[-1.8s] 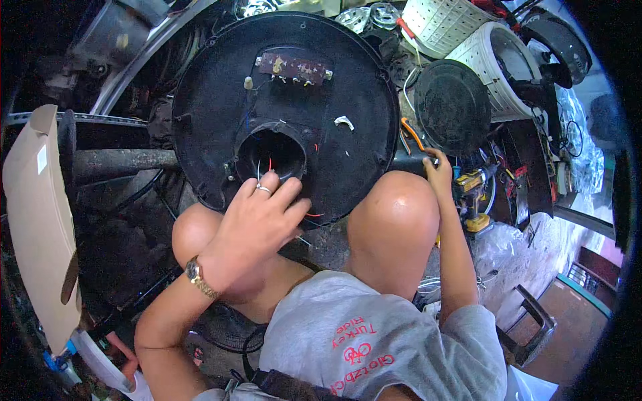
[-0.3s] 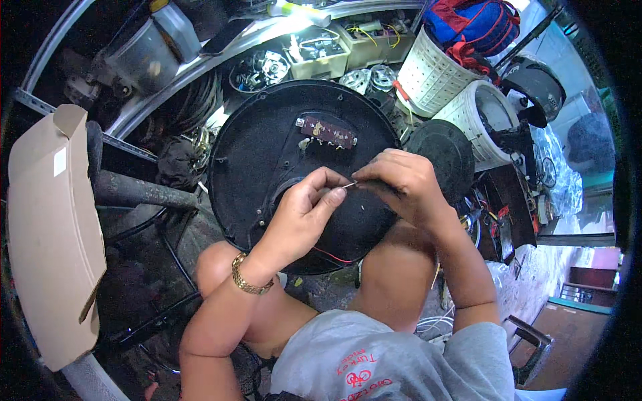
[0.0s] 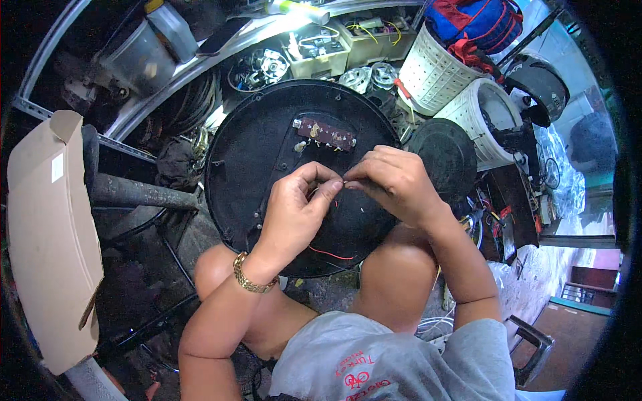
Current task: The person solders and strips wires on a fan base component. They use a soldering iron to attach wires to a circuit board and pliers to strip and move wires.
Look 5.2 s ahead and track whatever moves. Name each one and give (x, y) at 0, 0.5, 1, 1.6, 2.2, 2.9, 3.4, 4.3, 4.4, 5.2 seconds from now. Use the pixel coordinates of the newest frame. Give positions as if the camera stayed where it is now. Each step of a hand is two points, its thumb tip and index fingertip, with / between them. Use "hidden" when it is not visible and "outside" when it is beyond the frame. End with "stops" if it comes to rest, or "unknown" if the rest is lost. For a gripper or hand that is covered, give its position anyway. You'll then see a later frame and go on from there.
round black plastic cover: (445, 154) (445, 154) (445, 154) (445, 154) (445, 154) (445, 154) (445, 154) (410, 141) (408, 143) (438, 148)
white wire: (341, 183) (331, 174) (336, 176) (339, 179) (317, 180) (241, 216) (239, 231) (223, 228) (224, 228) hidden
left hand: (338, 182)/(338, 187) (327, 176)/(328, 179) (334, 180)/(333, 183) (336, 182)/(339, 184) (321, 183)/(321, 180) (263, 179)/(257, 181) (262, 200)/(256, 194) (246, 190)/(248, 184) (245, 189)/(248, 183) (243, 180)/(245, 173)
right hand: (352, 190)/(356, 177) (354, 180)/(348, 153) (354, 178)/(354, 169) (356, 184)/(351, 165) (343, 181)/(347, 174) (471, 214)/(469, 210) (386, 192)/(395, 169) (429, 173)/(435, 163) (421, 173)/(427, 163) (463, 171)/(473, 164)

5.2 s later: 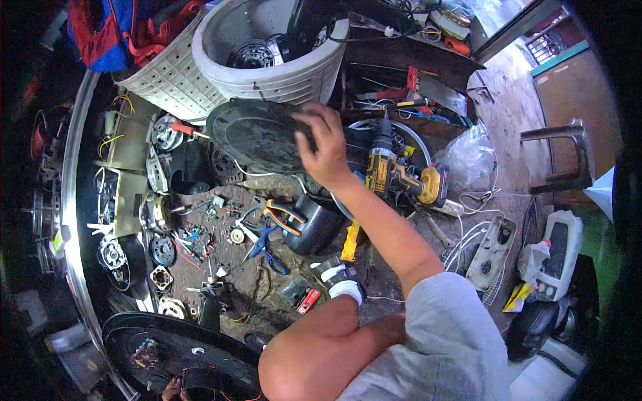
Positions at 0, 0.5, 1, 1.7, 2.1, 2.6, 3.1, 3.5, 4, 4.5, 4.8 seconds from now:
round black plastic cover: (263, 135) (264, 186) (264, 186) (264, 186) (256, 131) (285, 135) (257, 173) stops
flat black rectangular panel: (356, 148) (331, 156) (394, 109) (324, 159) hidden hidden hidden hidden hidden hidden hidden
glossy black motor housing: (314, 225) (314, 225) (314, 225) (314, 225) (314, 225) (314, 225) (301, 232) (281, 241) stops
left hand: (179, 390)/(175, 385) (176, 389)/(174, 385) (178, 389)/(174, 384) (168, 394)/(168, 395) (153, 390)/(154, 392) (153, 389)/(153, 390) (157, 388)/(157, 389) (161, 388)/(161, 390) (169, 393)/(169, 395) stops
right hand: (303, 134)/(301, 115) (354, 153)/(343, 136) (408, 89)/(400, 75) (287, 237)/(253, 214) (298, 151)/(284, 135) (331, 114)/(319, 86) (315, 211)/(301, 192) (258, 221)/(244, 213) (127, 286)/(125, 284) (129, 275)/(128, 269) (130, 280)/(128, 277)

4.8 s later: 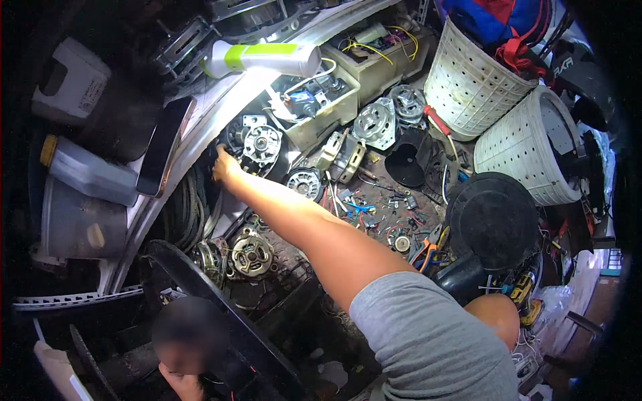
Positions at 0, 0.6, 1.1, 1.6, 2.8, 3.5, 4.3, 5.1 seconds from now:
red-handled soldering iron: (437, 120) (437, 120) (437, 120) (430, 111) (523, 94) hidden hidden (544, 309)
white wire: hidden hidden (245, 389) (303, 398) hidden outside (330, 390) outside
blue solder spool: hidden (195, 168) (386, 234) hidden hidden hidden hidden hidden
left hand: (190, 351)/(187, 355) (176, 356)/(174, 363) (222, 354)/(215, 354) (290, 370)/(283, 367) (364, 375)/(358, 369) (309, 388)/(302, 385) (323, 363)/(317, 361) (394, 384)/(396, 369)
right hand: (218, 180)/(216, 174) (207, 186)/(202, 175) (387, 167)/(389, 164) (435, 115)/(441, 106) (527, 126)/(523, 109) unknown

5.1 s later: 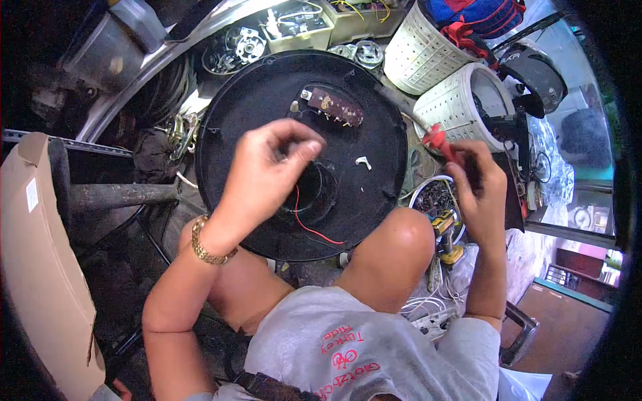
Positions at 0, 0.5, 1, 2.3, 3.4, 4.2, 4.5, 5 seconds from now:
red-handled soldering iron: (437, 141) (462, 100) (523, 106) (467, 109) (464, 111) (419, 130) (409, 134) (468, 124)
white wire: (293, 209) (328, 179) (338, 174) (280, 169) (314, 184) (296, 149) (291, 156) (298, 143)
left hand: (314, 146)/(316, 144) (330, 118)/(333, 119) (333, 114)/(341, 116) (294, 103)/(297, 90) (316, 138)/(346, 114) (302, 114)/(298, 91) (310, 108)/(306, 93) (317, 91)/(316, 90)
right hand: (450, 166)/(455, 148) (473, 139)/(462, 119) (517, 132)/(514, 105) (477, 128)/(491, 125) (473, 129)/(481, 121) (433, 146)/(440, 134) (423, 150)/(431, 139) (481, 136)/(486, 132)

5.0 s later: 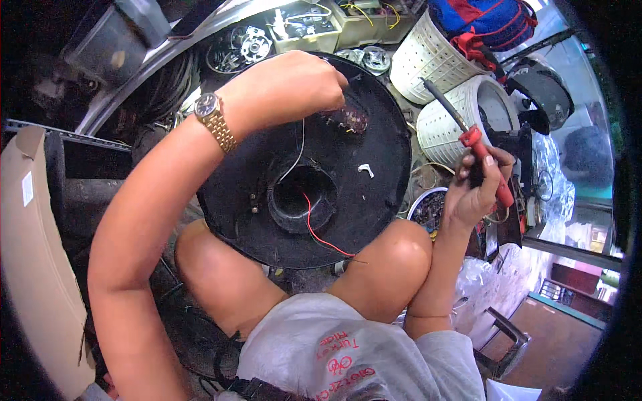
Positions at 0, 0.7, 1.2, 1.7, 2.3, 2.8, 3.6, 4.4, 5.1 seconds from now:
red-handled soldering iron: (475, 141) (478, 141) (513, 160) (507, 151) (503, 149) (502, 148) (499, 147) stops
white wire: (300, 155) (307, 243) stops
left hand: (322, 98)/(321, 98) (341, 46)/(339, 39) (360, 94)/(379, 77) (342, 122)/(344, 111) (338, 123)/(344, 109) (340, 117)/(338, 109) (338, 120)/(339, 110) (324, 64)/(316, 59) (337, 128)/(343, 117)
right hand: (487, 155)/(491, 151) (493, 156)/(495, 151) (520, 176)/(518, 171) (516, 171)/(515, 163) (513, 167)/(514, 160) (512, 165)/(512, 159) (510, 164)/(509, 157) stops

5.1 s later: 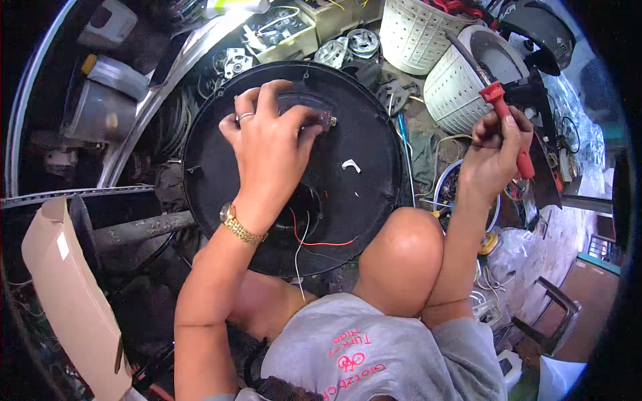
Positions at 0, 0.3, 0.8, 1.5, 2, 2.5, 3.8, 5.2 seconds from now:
red-handled soldering iron: (495, 97) (496, 98) (496, 99) (497, 99) (497, 102) (499, 103) (500, 100) (381, 136)
brown switch circuit board: (313, 119) (316, 119) (314, 118) (322, 120) (302, 117) (313, 120) (298, 115) (298, 115)
left hand: (310, 131)/(311, 119) (310, 125)/(304, 115) (304, 130)/(307, 112) (308, 125)/(298, 117) (222, 95)/(219, 92) (300, 124)/(304, 113) (123, 122)/(115, 124) (302, 129)/(299, 127)
right hand: (511, 116)/(511, 109) (511, 118)/(512, 110) (512, 120)/(511, 112) (511, 120)/(511, 114) (510, 119)/(512, 113) (513, 122)/(514, 116) (512, 117)/(513, 113) (389, 144)/(410, 142)

